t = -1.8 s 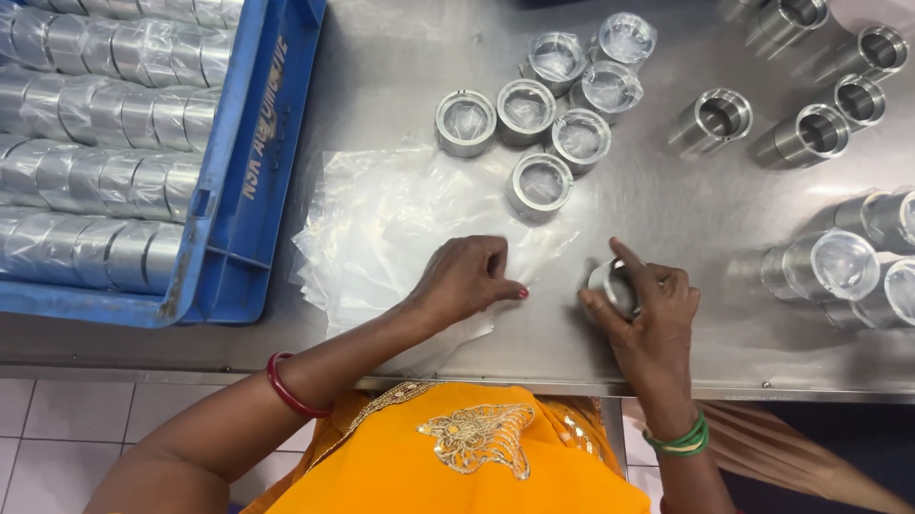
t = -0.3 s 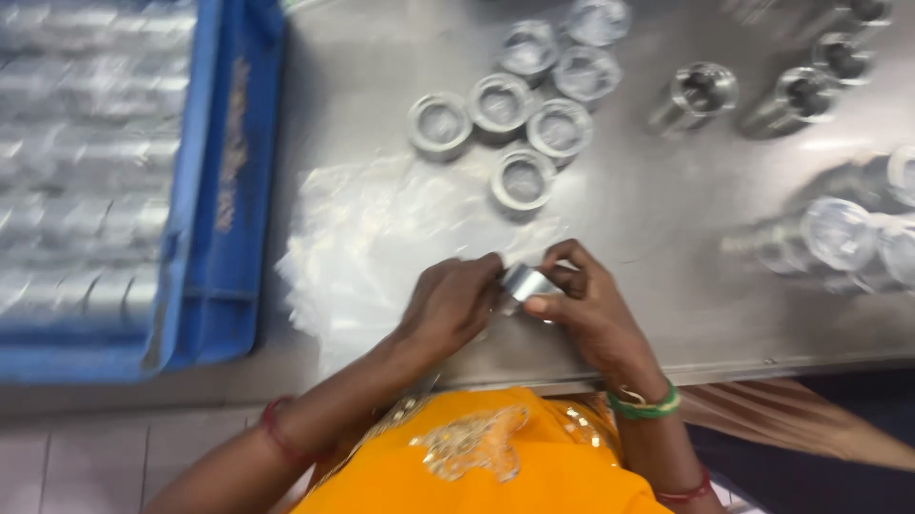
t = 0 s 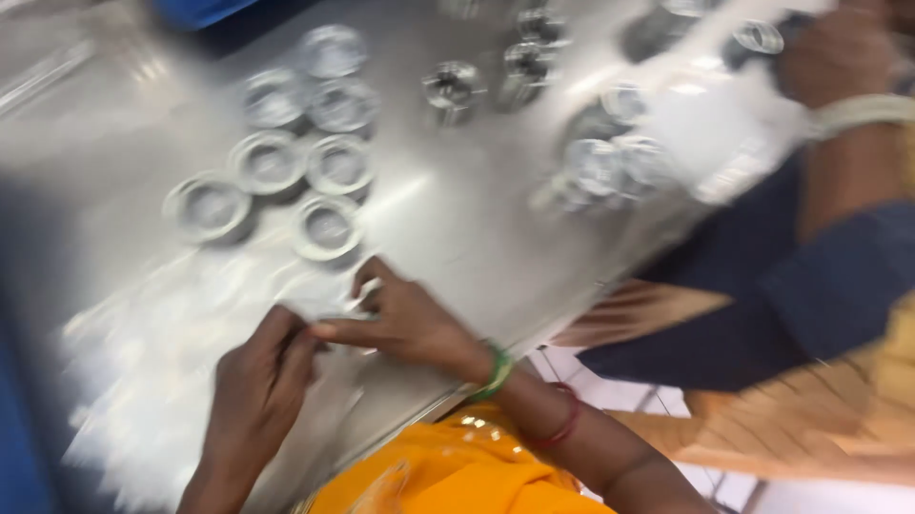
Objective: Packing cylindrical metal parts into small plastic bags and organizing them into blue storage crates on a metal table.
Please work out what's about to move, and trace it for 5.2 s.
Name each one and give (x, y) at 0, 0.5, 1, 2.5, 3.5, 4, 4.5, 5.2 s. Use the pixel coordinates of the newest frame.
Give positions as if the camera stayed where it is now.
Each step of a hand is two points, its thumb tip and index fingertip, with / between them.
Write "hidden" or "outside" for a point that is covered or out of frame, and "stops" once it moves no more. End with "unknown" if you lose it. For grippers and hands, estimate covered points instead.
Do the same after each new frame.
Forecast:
cylindrical metal ring: (340, 317) (354, 316) (370, 315) (336, 342) (253, 323) (252, 337) (251, 353) (367, 291)
small clear plastic bag: (332, 336) (328, 355) (350, 317) (329, 338) (256, 322) (267, 333) (281, 346) (374, 295)
left hand: (313, 331)/(312, 340) (300, 355)/(293, 352) (345, 342)/(345, 334) (306, 343)/(306, 346) unknown
right hand: (327, 332)/(359, 298) (345, 312)/(335, 270) (372, 312)/(344, 277) (338, 325)/(321, 310) (288, 345)/(276, 312) (284, 340)/(263, 316) (318, 329)/(285, 324) (444, 294)/(436, 250)

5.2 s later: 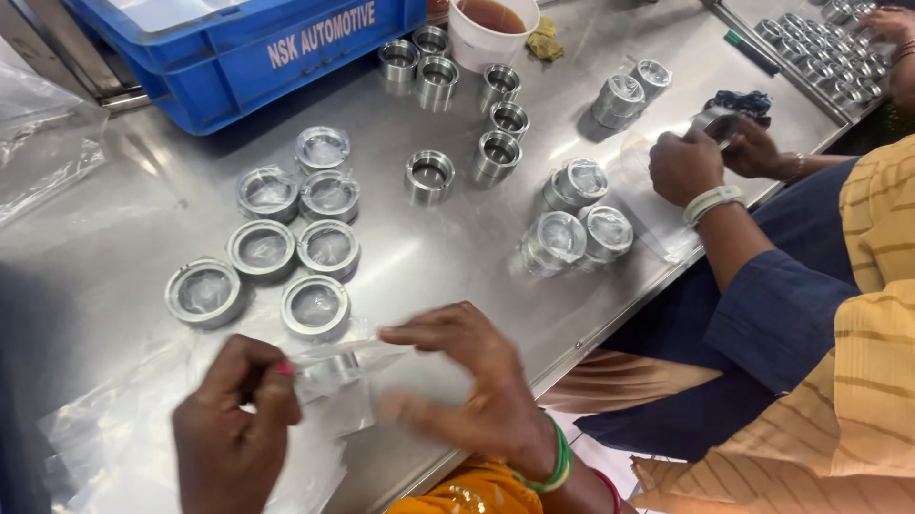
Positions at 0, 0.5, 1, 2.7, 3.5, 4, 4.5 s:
cylindrical metal ring: (327, 371) (362, 367) (373, 353) (412, 313) (399, 274) (408, 225) (428, 221)
small clear plastic bag: (335, 374) (399, 366) (379, 365) (412, 313) (399, 274) (408, 225) (428, 221)
left hand: (273, 365)/(281, 373) (338, 413)/(335, 338) (380, 381)/(353, 343) unknown
right hand: (398, 369)/(387, 328) (393, 394)/(386, 366) (395, 405)/(381, 358) (404, 296)/(416, 288) (391, 302)/(373, 293) (407, 228)/(397, 232) (450, 189)/(448, 189)

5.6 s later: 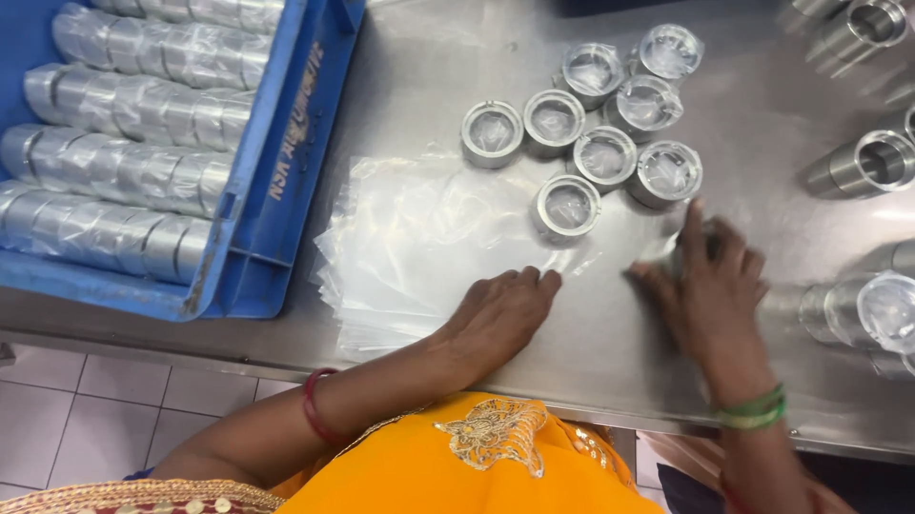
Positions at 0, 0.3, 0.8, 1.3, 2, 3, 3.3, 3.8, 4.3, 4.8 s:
cylindrical metal ring: (696, 250) (650, 305) (586, 326) (598, 329) (516, 298) (612, 306) (646, 290) (709, 111) (689, 118) (689, 118)
cylindrical metal ring: (875, 163) (875, 163) (875, 163) (875, 163) (875, 163) (875, 163) (875, 163) (875, 163) (813, 157) (669, 323)
small clear plastic bag: (558, 268) (569, 313) (558, 339) (586, 332) (537, 306) (610, 313) (643, 289) (706, 111) (689, 118) (689, 118)
small clear plastic bag: hidden hidden hidden hidden hidden hidden hidden (608, 285) (588, 290) (591, 320)
left hand: (529, 308)/(540, 293) (560, 343)/(547, 334) (555, 314)/(543, 314) (580, 324)/(575, 315) (624, 377)/(617, 372) (606, 289)/(596, 244) (647, 345)/(633, 290) (600, 362)/(619, 319) (586, 321)/(585, 319) (591, 301)/(576, 308)
right hand: (633, 273)/(693, 209) (606, 320)/(659, 259) (577, 334)/(603, 293) (637, 299)/(603, 291) (568, 322)/(568, 289) (598, 320)/(608, 287) (653, 272)/(693, 249) (754, 88)/(764, 97) (770, 162)/(839, 128) (660, 334)/(656, 276)

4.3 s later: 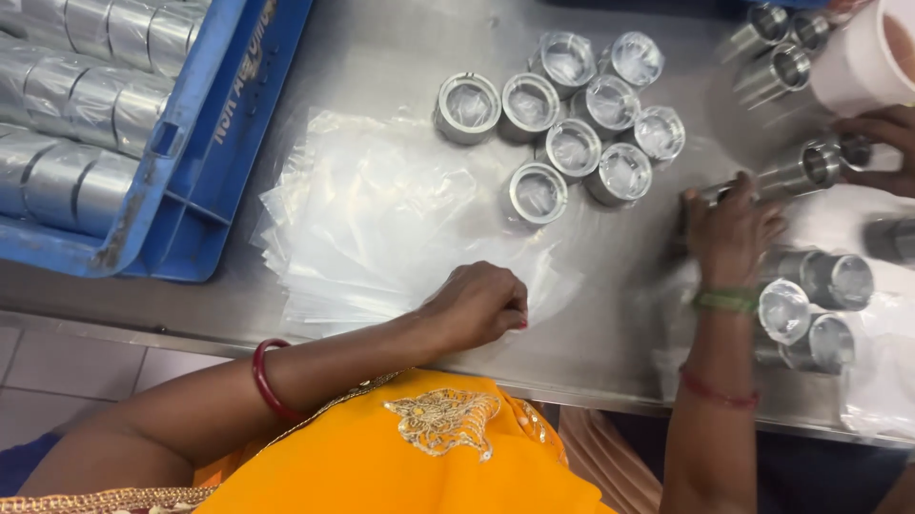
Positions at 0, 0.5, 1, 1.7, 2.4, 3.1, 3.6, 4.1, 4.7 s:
cylindrical metal ring: (719, 200) (623, 340) hidden hidden (590, 304) (621, 298) (530, 214) stops
cylindrical metal ring: (811, 166) (811, 166) (811, 166) (811, 166) (811, 166) (811, 166) (792, 174) (709, 204) (609, 330)
small clear plastic bag: (532, 293) (533, 324) (528, 295) (568, 301) (610, 307) (619, 299) (530, 214) stops
small clear plastic bag: hidden hidden hidden hidden hidden hidden (546, 284) (553, 303) (546, 319)
left hand: (522, 323)/(520, 321) (531, 304)/(514, 308) (548, 307)/(544, 295) (610, 313)/(595, 298) (594, 287)/(601, 251) (599, 347)/(585, 299) (535, 330)/(543, 315) (540, 340)/(529, 330) (553, 311)/(534, 316)
right hand: (690, 197)/(745, 178) (603, 344)/(600, 287) (558, 255)/(556, 265) (604, 300)/(579, 270) (566, 308)/(583, 287) (598, 293)/(622, 284) (714, 175)/(723, 169) (695, 190)/(743, 178) (621, 332)/(618, 288)

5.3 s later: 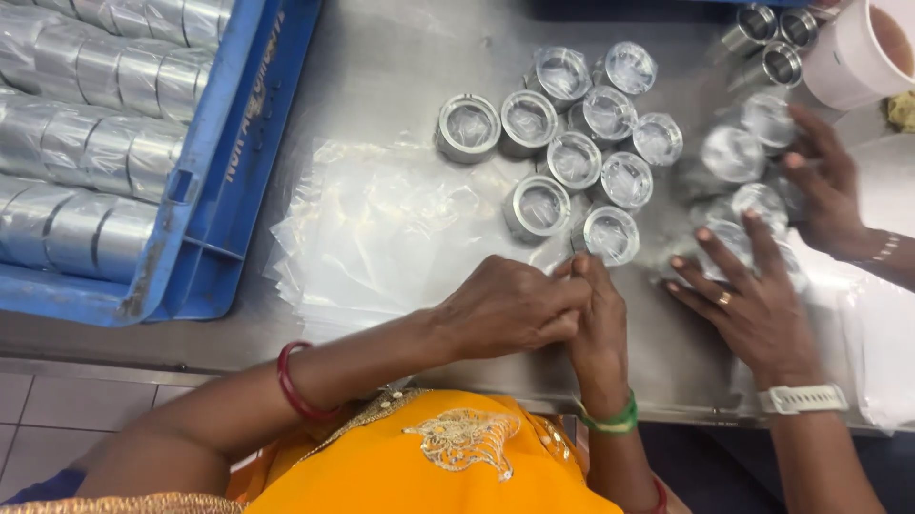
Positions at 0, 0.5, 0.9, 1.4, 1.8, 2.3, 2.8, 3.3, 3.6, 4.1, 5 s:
cylindrical metal ring: (588, 301) (563, 280) (541, 262) (569, 288) (593, 306) (631, 232) (577, 235) stops
cylindrical metal ring: hidden hidden hidden hidden (663, 236) (652, 248) (642, 258) (616, 300) (583, 303) (529, 312) (481, 262)
small clear plastic bag: (569, 286) (553, 272) (540, 262) (575, 312) (593, 306) (631, 232) (577, 235) stops
small clear plastic bag: hidden hidden hidden hidden hidden hidden hidden (436, 301) (479, 293) (521, 300) (499, 276)
left hand: (571, 319)/(563, 304) (582, 350)/(579, 336) (607, 337)/(598, 321) (542, 295)/(547, 264) (569, 331)/(556, 294) (469, 326)/(475, 292) (449, 290)/(445, 257) (423, 292)/(417, 293) (473, 323)/(471, 298) (512, 320)/(504, 307) (560, 358)/(559, 350)
right hand: (627, 262)/(619, 256) (605, 201)/(553, 182) (593, 296)/(545, 251) (568, 330)/(567, 322) (580, 317)/(607, 292) (624, 215)/(640, 220) (628, 238)/(644, 228) (582, 311)/(637, 268) (544, 320)/(587, 267) (526, 293)/(536, 288) (517, 330)/(521, 275)

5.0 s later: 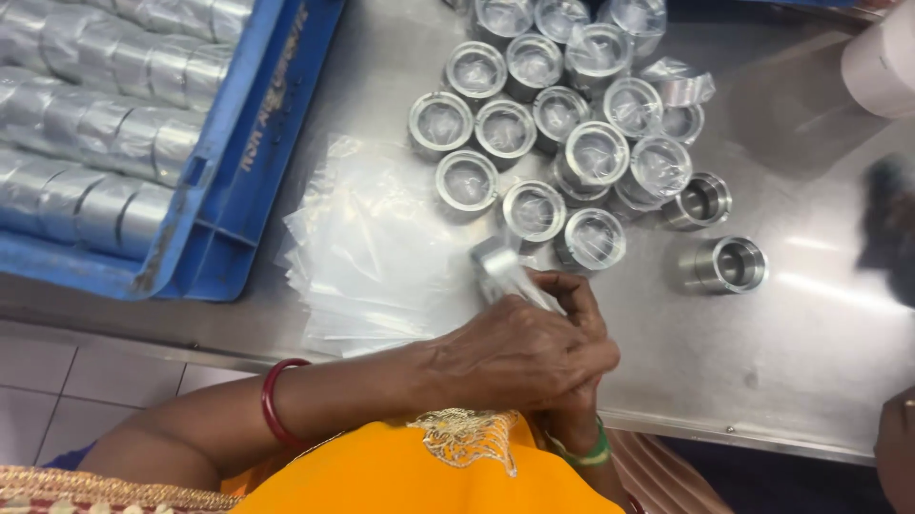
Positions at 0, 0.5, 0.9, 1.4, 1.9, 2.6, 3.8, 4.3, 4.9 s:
cylindrical metal ring: (496, 266) (549, 279) (563, 276) (549, 271) (502, 101) (503, 111) stops
cylindrical metal ring: (731, 266) (731, 266) (731, 266) (731, 266) (731, 266) (706, 281) (667, 280) stops
small clear plastic bag: (515, 280) (590, 301) (568, 285) (546, 271) (500, 101) (503, 111) stops
small clear plastic bag: hidden hidden hidden hidden hidden hidden (473, 301) (508, 294) (521, 291)
left hand: (580, 364)/(578, 356) (549, 312)/(576, 243) (556, 284)/(546, 245) (523, 304)/(514, 257) (509, 314)/(519, 282) (482, 290)/(503, 271) (469, 344)/(469, 302) (482, 324)/(484, 319) (501, 338)/(506, 326)
right hand: (533, 335)/(539, 278) (570, 319)/(581, 293) (574, 316)/(565, 287) (557, 257)/(574, 241) (512, 83)/(520, 66) (659, 287)/(727, 242) (518, 291)/(543, 273) (525, 277)/(551, 258) (517, 227)/(510, 184)

